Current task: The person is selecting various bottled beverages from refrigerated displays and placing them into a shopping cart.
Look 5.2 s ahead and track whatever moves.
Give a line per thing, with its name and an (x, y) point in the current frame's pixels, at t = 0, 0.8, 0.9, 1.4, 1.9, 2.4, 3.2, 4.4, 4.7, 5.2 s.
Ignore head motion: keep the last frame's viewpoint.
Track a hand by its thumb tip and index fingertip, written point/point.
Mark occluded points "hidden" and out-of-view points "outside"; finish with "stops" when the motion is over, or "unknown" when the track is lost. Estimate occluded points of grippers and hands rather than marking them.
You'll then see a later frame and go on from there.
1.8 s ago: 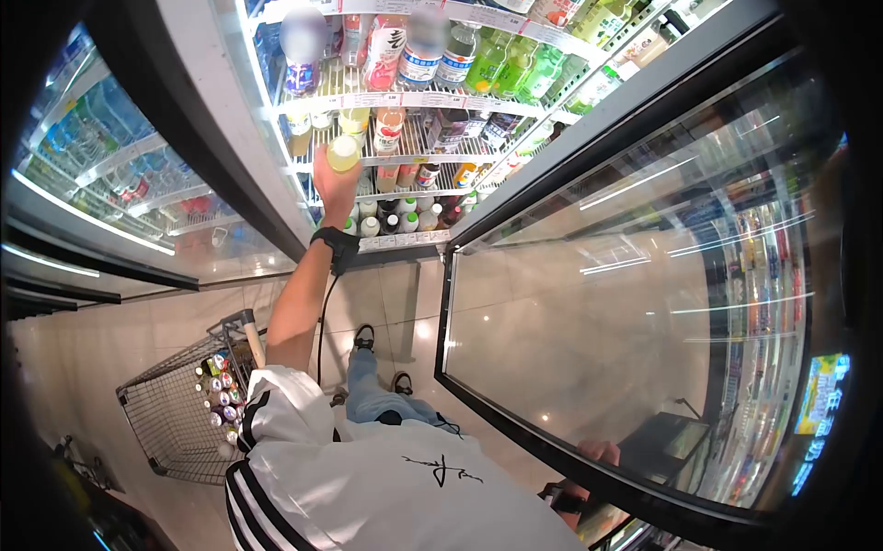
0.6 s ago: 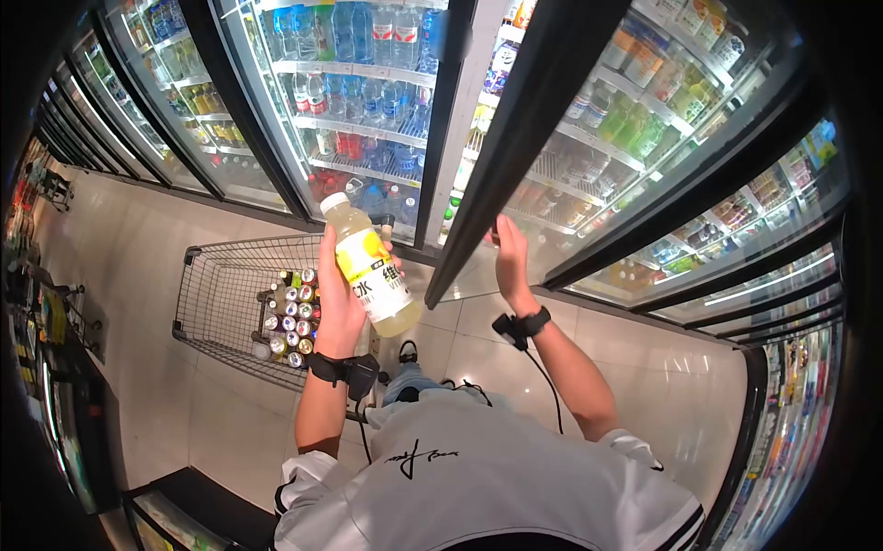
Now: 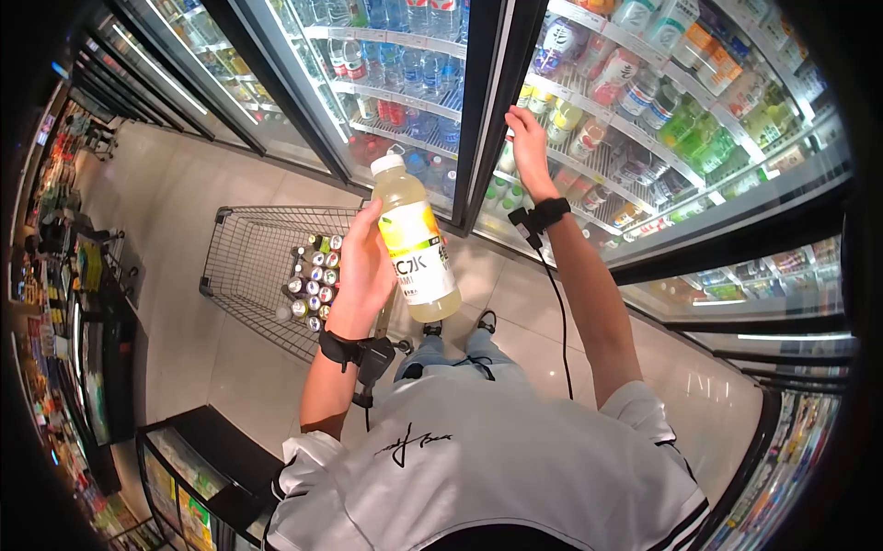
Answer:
yellow vitamin C drink bottle: (415, 242) (514, 205) (496, 215) (451, 236) (418, 244) (401, 267) (411, 256) (410, 248) (413, 247) (415, 243)
black-framed glass fridge door: (655, 117) (633, 121) stops
left hand: (374, 200)/(418, 196) (477, 168)/(493, 158) (468, 179)/(502, 171) (427, 201)/(472, 201) (378, 187)/(426, 185) (358, 189)/(378, 176) (349, 178)/(409, 185) (332, 170)/(379, 173) stops
right hand: (510, 107)/(504, 106) (557, 244)/(500, 244) (539, 253)/(487, 255) (489, 285)/(436, 275) (432, 297)/(421, 261) (416, 330)/(413, 279) (436, 324)/(419, 271) (440, 329)/(430, 248) (443, 327)/(433, 248) (445, 322)/(433, 250)

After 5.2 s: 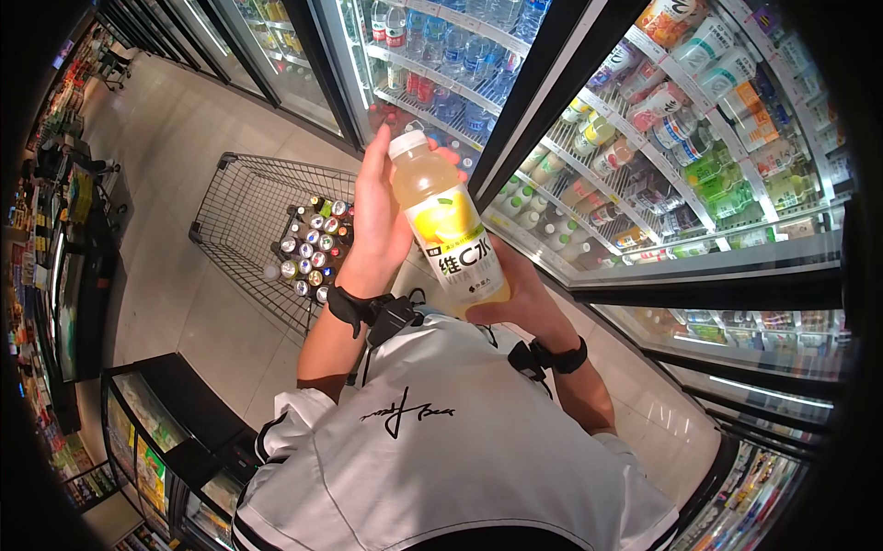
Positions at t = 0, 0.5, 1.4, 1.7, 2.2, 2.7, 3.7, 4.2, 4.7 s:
yellow vitamin C drink bottle: (448, 226) (444, 227) (447, 233) (474, 211) (543, 218) (619, 222) (656, 248) (661, 249) (602, 181)
left hand: (383, 127)/(432, 142) (388, 128)/(432, 142) (421, 146)/(435, 142) (463, 166)/(467, 155) (527, 167)/(527, 165) (631, 190)/(622, 164) (669, 245)/(646, 187) (673, 237)/(659, 196) (569, 101)/(575, 105)
right hand: (463, 314)/(460, 236) (460, 313)/(456, 237) (456, 310)/(463, 232) (474, 290)/(490, 213) (549, 282)/(567, 221) (622, 305)/(605, 224) (631, 303)/(687, 252) (636, 309)/(683, 252) (594, 243)/(636, 190)

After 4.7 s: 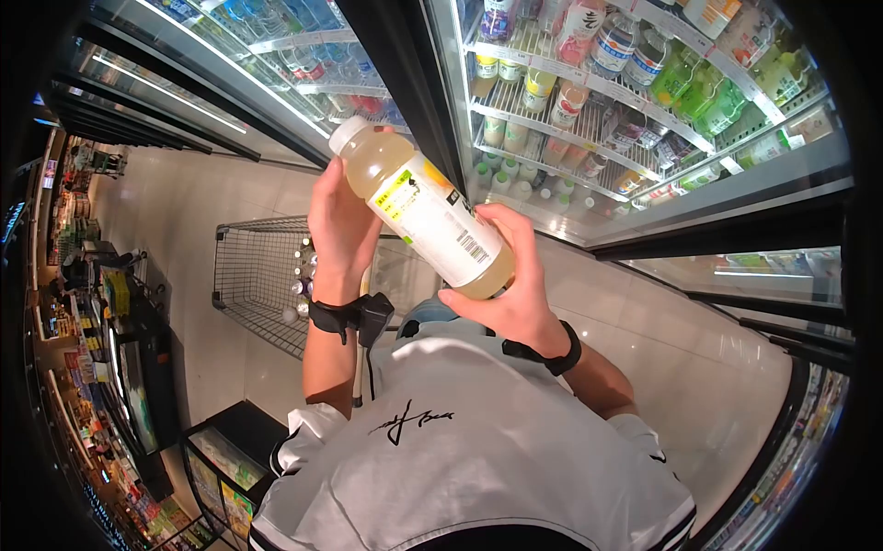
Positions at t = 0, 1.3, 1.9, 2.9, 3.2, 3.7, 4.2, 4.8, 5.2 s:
yellow vitamin C drink bottle: (428, 212) (304, 216) (286, 281) (508, 76) (509, 67) hidden hidden (474, 72) (474, 72)
black-framed glass fridge door: (614, 90) (610, 92) (638, 151) (685, 371) (683, 360) (680, 349) (678, 354) (666, 377) (668, 370)
left hand: (328, 156)/(380, 127) (273, 194)/(263, 192) (272, 276)/(257, 267) (516, 87)/(512, 70) (525, 70)/(513, 52) (510, 47)/(501, 51) (509, 52)/(501, 50) (518, 125)/(501, 107) (480, 320)/(485, 305)
right hand: (450, 283)/(493, 196) (392, 71)/(409, 71) (382, 282)/(394, 274) (568, 506)/(559, 509) (555, 484)/(557, 485) (551, 472)/(552, 477) (556, 486)/(555, 489) (558, 487)/(548, 488) (496, 468)/(520, 463)

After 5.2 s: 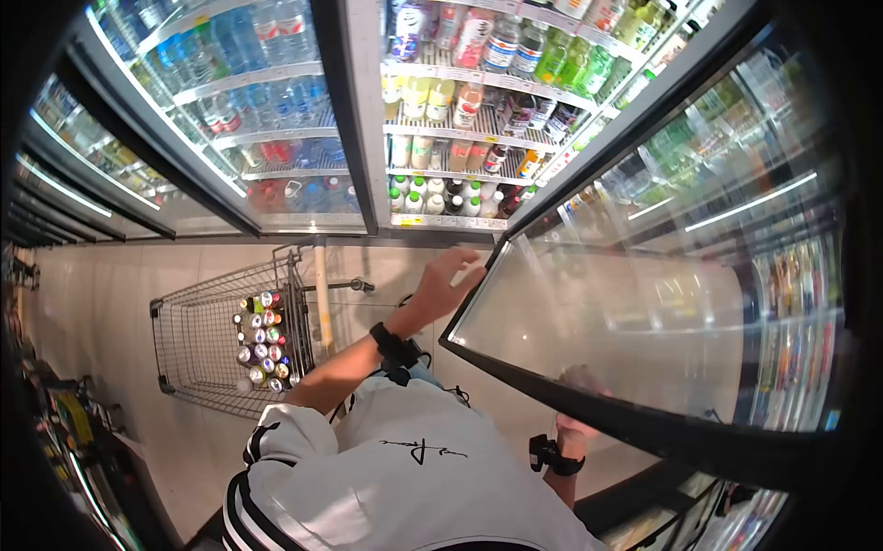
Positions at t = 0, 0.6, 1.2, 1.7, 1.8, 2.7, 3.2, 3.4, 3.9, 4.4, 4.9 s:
black-framed glass fridge door: (642, 269) (547, 85) (508, 66) (497, 59) stops
metal shopping cart with drinks: (237, 342) (237, 342) (237, 342) (219, 317) (222, 313) (260, 314) (327, 325) (351, 320) (422, 319) (461, 324) (499, 329)
left hand: (478, 266)/(477, 253) (364, 161)/(371, 150) (404, 96)/(361, 84) (316, 243)/(294, 226) (320, 263)/(304, 253) (338, 326)/(327, 330) (426, 308)/(415, 313) (454, 289)/(443, 295) (499, 243)/(489, 246) unknown
right hand: (560, 398)/(577, 382) (453, 351)/(485, 284) (480, 283)/(505, 240) (470, 247)/(470, 236) (470, 244)/(469, 234) (647, 349)/(644, 344) (670, 306)/(666, 300) (679, 283)/(675, 279) (689, 251)/(685, 246) (727, 275)/(723, 271) (738, 286)/(735, 284)

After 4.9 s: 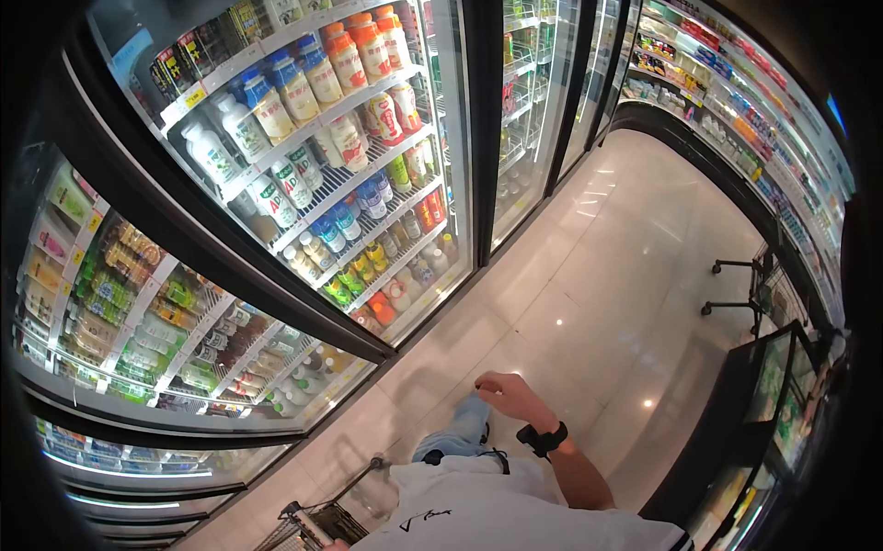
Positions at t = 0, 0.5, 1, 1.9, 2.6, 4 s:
metal shopping cart with drinks: (300, 525) (333, 511) (396, 471) (514, 363) (534, 330) (516, 369)
right hand: (480, 389)/(479, 381) (533, 267)/(530, 263) (532, 213)/(526, 213) (561, 181)/(553, 183) (565, 196)/(557, 198) (534, 298)/(531, 299)

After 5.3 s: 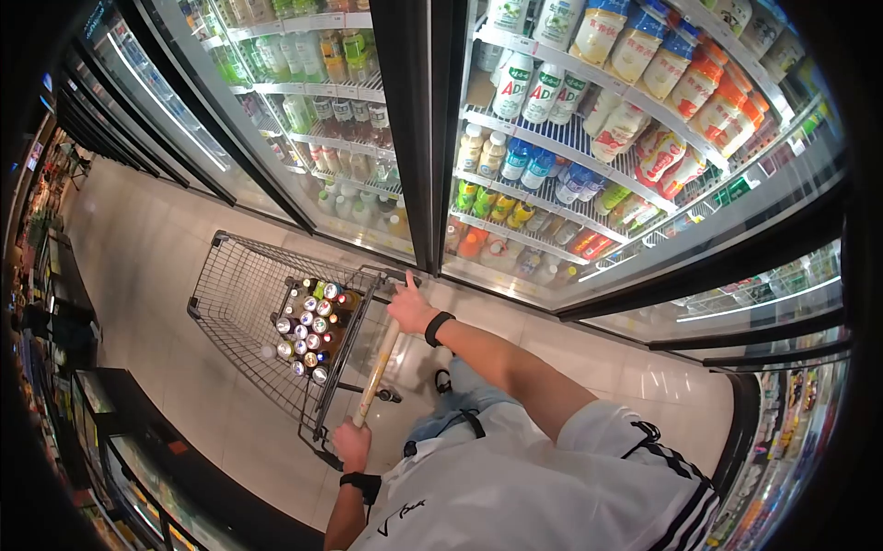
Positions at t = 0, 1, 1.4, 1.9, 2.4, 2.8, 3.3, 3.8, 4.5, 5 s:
metal shopping cart with drinks: (287, 328) (262, 276) (248, 284) (233, 290) (226, 287) (227, 282) (199, 279) (180, 275) (145, 242) (129, 229)
black-framed glass fridge door: (600, 145) (600, 145) (600, 145) (610, 142) (591, 127) (579, 129) (479, 184) (479, 184) (479, 184) hidden
left hand: (363, 421)/(356, 423) (315, 391)/(309, 394) (313, 392)/(306, 390) (299, 391)/(293, 386) (279, 378)/(274, 379) (282, 381)/(276, 382) (260, 385)/(257, 386) (233, 366)/(231, 366) (180, 317)/(177, 319) (148, 296)/(146, 299)
right hand: (404, 316)/(404, 311) (402, 219)/(402, 196) (419, 150)/(440, 129) (424, 153)/(436, 144) (428, 167)/(440, 158) (407, 211)/(446, 186) (280, 263)/(281, 249) (252, 245)/(253, 241) (191, 210)/(193, 207) (161, 206)/(162, 203)

